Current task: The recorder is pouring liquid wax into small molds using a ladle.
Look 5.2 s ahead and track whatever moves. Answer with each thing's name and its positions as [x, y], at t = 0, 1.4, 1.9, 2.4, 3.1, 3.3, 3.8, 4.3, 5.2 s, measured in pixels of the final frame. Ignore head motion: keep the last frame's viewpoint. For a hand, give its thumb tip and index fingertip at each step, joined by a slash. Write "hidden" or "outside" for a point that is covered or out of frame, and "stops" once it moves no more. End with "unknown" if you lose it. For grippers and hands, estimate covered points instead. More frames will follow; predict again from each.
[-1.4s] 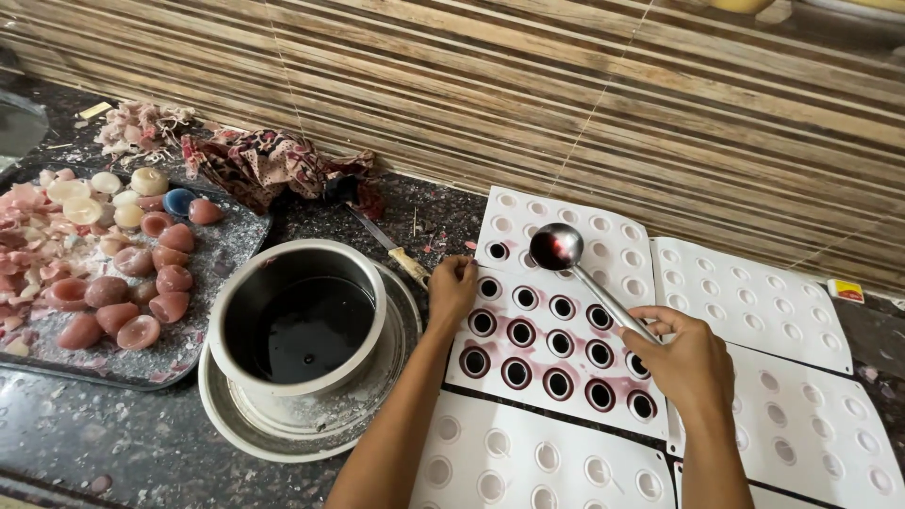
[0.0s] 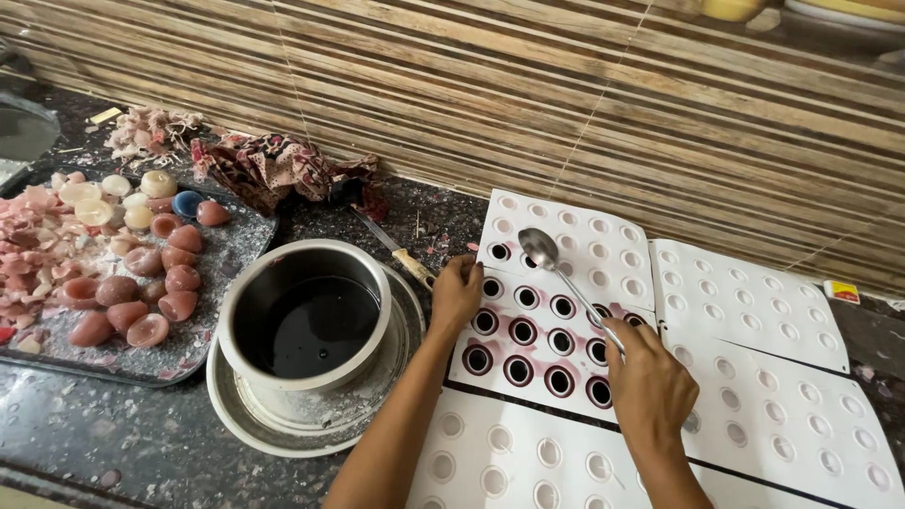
steel ladle: [573, 288] [316, 333] [447, 265] [598, 287] [590, 287] [597, 293] [628, 302] [621, 301] [368, 279]
left hand: [477, 266]/[471, 260] [476, 341]/[462, 315] [469, 329]/[455, 299] [475, 326]/[463, 297] [472, 318]/[466, 295] [471, 319]/[466, 296] [472, 320]/[467, 296] [470, 319]/[466, 295] [462, 326]/[452, 298]
right hand: [609, 346]/[613, 324] [381, 347]/[382, 331] [507, 323]/[507, 304] [626, 343]/[638, 330] [617, 341]/[631, 330] [624, 347]/[638, 338] [646, 359]/[663, 354] [645, 357]/[660, 341] [431, 306]/[438, 279]

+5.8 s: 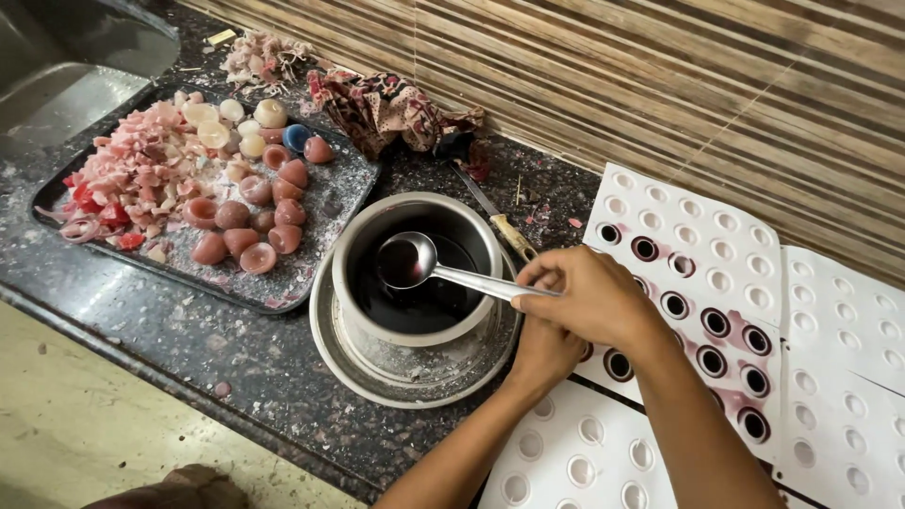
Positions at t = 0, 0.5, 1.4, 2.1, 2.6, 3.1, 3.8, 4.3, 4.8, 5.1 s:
steel ladle: [455, 276] [634, 240] [768, 314] [769, 309] [767, 307] [765, 308] [595, 230] [468, 267] [467, 273] [599, 233]
left hand: [586, 321]/[587, 302] [590, 308]/[582, 278] [592, 307]/[586, 279] [595, 306]/[589, 278] [594, 306]/[588, 277] [591, 303]/[586, 274] [600, 307]/[592, 279] [606, 324]/[591, 290] [590, 323]/[593, 290] [592, 313]/[588, 284]
right hand: [524, 305]/[524, 289] [689, 309]/[691, 292] [793, 378]/[811, 377] [785, 374]/[811, 369] [785, 371]/[812, 361] [786, 373]/[813, 364] [653, 299]/[665, 271] [513, 292]/[512, 272] [537, 313]/[537, 300] [659, 298]/[660, 281]

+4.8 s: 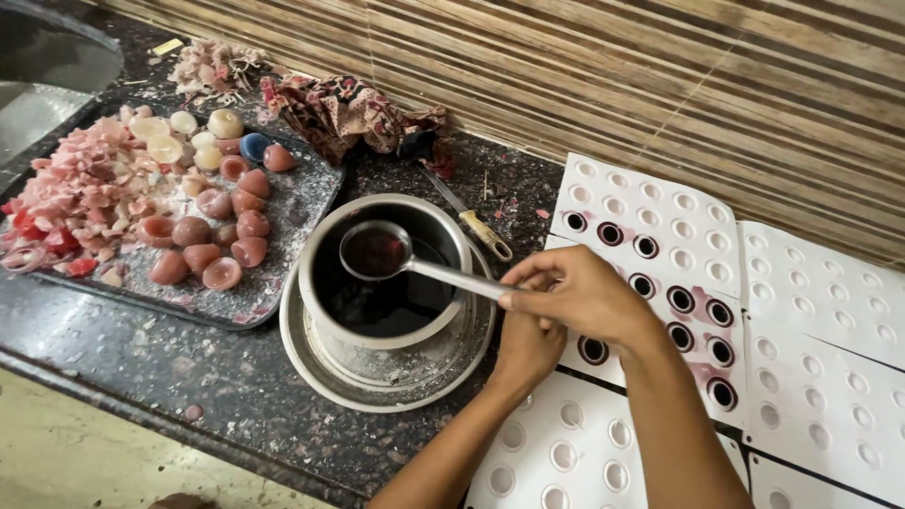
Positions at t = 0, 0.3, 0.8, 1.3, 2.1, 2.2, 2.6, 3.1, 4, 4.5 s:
steel ladle: [436, 271] [561, 221] [655, 220] [647, 223] [641, 223] [638, 224] [630, 192] [459, 271] [438, 280] [592, 217]
left hand: [561, 310]/[562, 278] [562, 300]/[556, 272] [562, 302]/[556, 275] [558, 298]/[551, 273] [557, 297]/[549, 271] [556, 298]/[549, 271] [557, 297]/[549, 272] [573, 320]/[560, 296] [545, 318]/[546, 281] [548, 303]/[542, 273]
right hand: [507, 305]/[507, 293] [623, 280]/[623, 263] [681, 270]/[697, 263] [672, 270]/[686, 264] [664, 268]/[679, 253] [663, 272]/[678, 257] [660, 257]/[679, 241] [513, 293]/[508, 284] [506, 311]/[503, 295] [638, 273]/[642, 256]

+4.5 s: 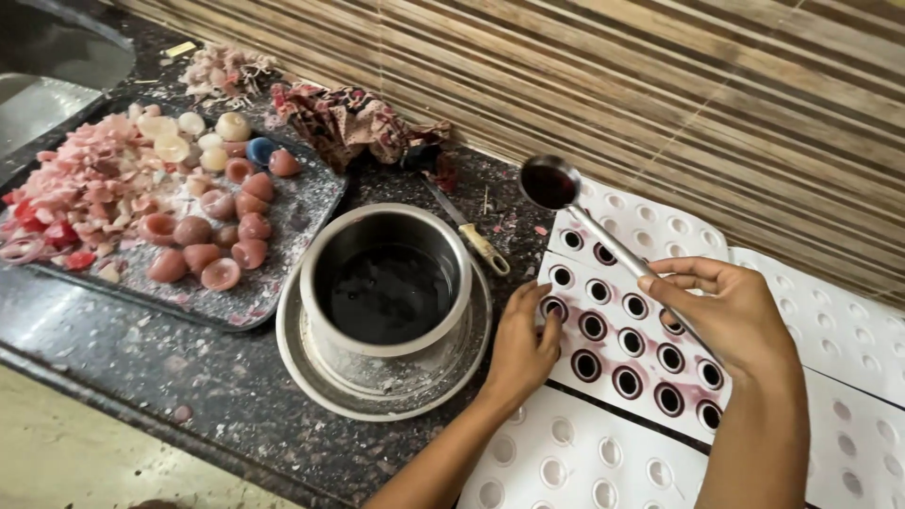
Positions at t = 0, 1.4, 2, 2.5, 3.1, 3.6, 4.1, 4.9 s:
steel ladle: [600, 233] [641, 245] [674, 261] [674, 263] [666, 264] [487, 261] [434, 283] [408, 324]
left hand: [553, 315]/[547, 285] [551, 312]/[544, 285] [553, 312]/[547, 287] [554, 312]/[547, 286] [555, 311]/[548, 284] [557, 315]/[552, 292] [574, 328]/[560, 305] [568, 326]/[554, 295]
right hand: [643, 290]/[646, 274] [663, 291]/[675, 289] [693, 309]/[710, 305] [690, 310]/[709, 302] [687, 317]/[702, 301] [557, 304]/[565, 278] [502, 296]/[488, 285] [477, 344]/[478, 324]

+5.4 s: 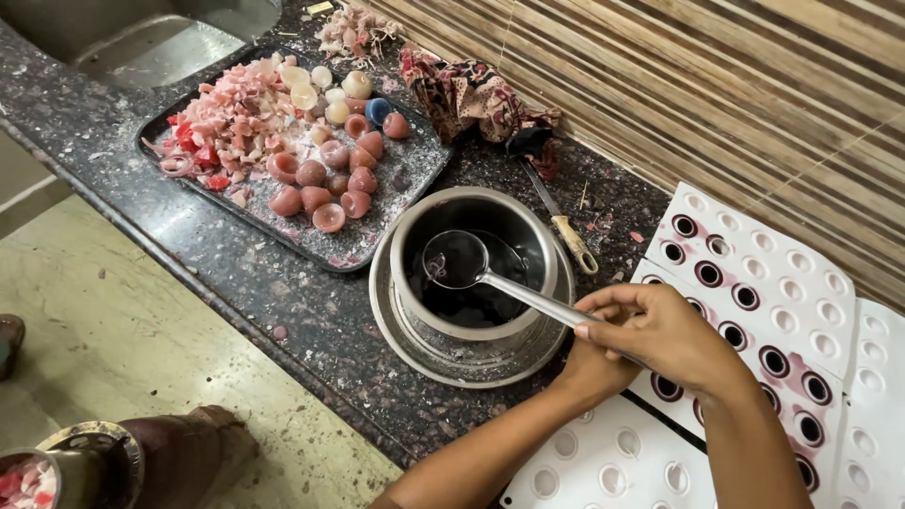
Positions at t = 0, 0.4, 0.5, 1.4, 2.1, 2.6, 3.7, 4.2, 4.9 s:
steel ladle: [509, 287] [533, 277] [533, 275] [501, 267] [525, 290] [697, 276] [813, 299] stops
left hand: [651, 347]/[649, 327] [658, 330]/[650, 314] [659, 327]/[652, 311] [645, 342]/[637, 321] [654, 346]/[635, 291] [653, 324]/[649, 295] stops
right hand: [583, 336]/[577, 319] [593, 327]/[597, 308] [590, 322]/[601, 303] [554, 312]/[556, 285] [602, 341]/[597, 328] [767, 361]/[759, 338] [831, 359]/[848, 357] stops

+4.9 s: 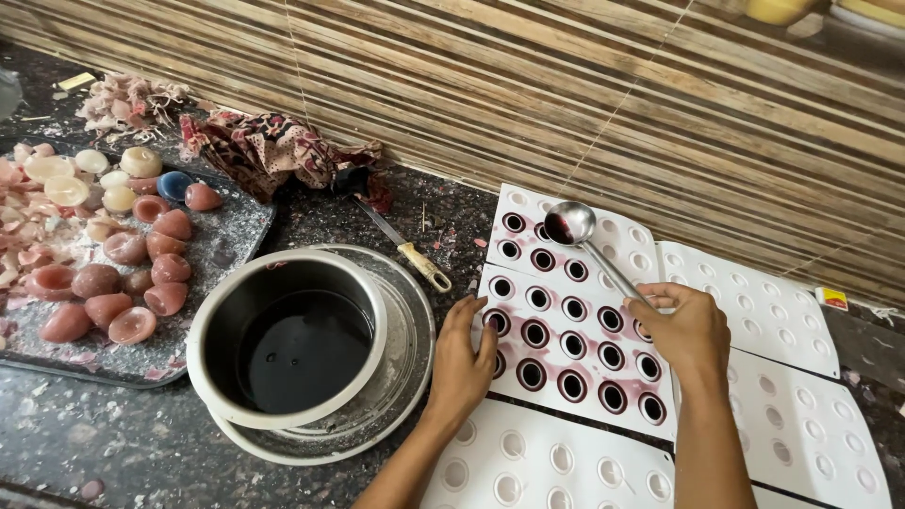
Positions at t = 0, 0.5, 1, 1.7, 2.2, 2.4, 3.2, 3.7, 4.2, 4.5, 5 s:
steel ladle: [602, 262] [637, 275] [636, 273] [625, 264] [349, 324] [320, 331] [353, 330] [601, 270] [645, 282] stops
left hand: [488, 326]/[482, 301] [490, 326]/[484, 302] [490, 326]/[483, 300] [489, 324]/[484, 299] [490, 341]/[489, 321] [488, 350]/[481, 326] [492, 350]/[488, 324] [493, 331]/[489, 307] stops
right hand: [628, 308]/[640, 299] [658, 319]/[671, 315] [655, 319]/[671, 309] [648, 320]/[658, 306] [418, 350]/[434, 318] [378, 357]/[385, 324] [434, 362]/[435, 349] [647, 328]/[646, 311] [674, 324]/[681, 318] stops

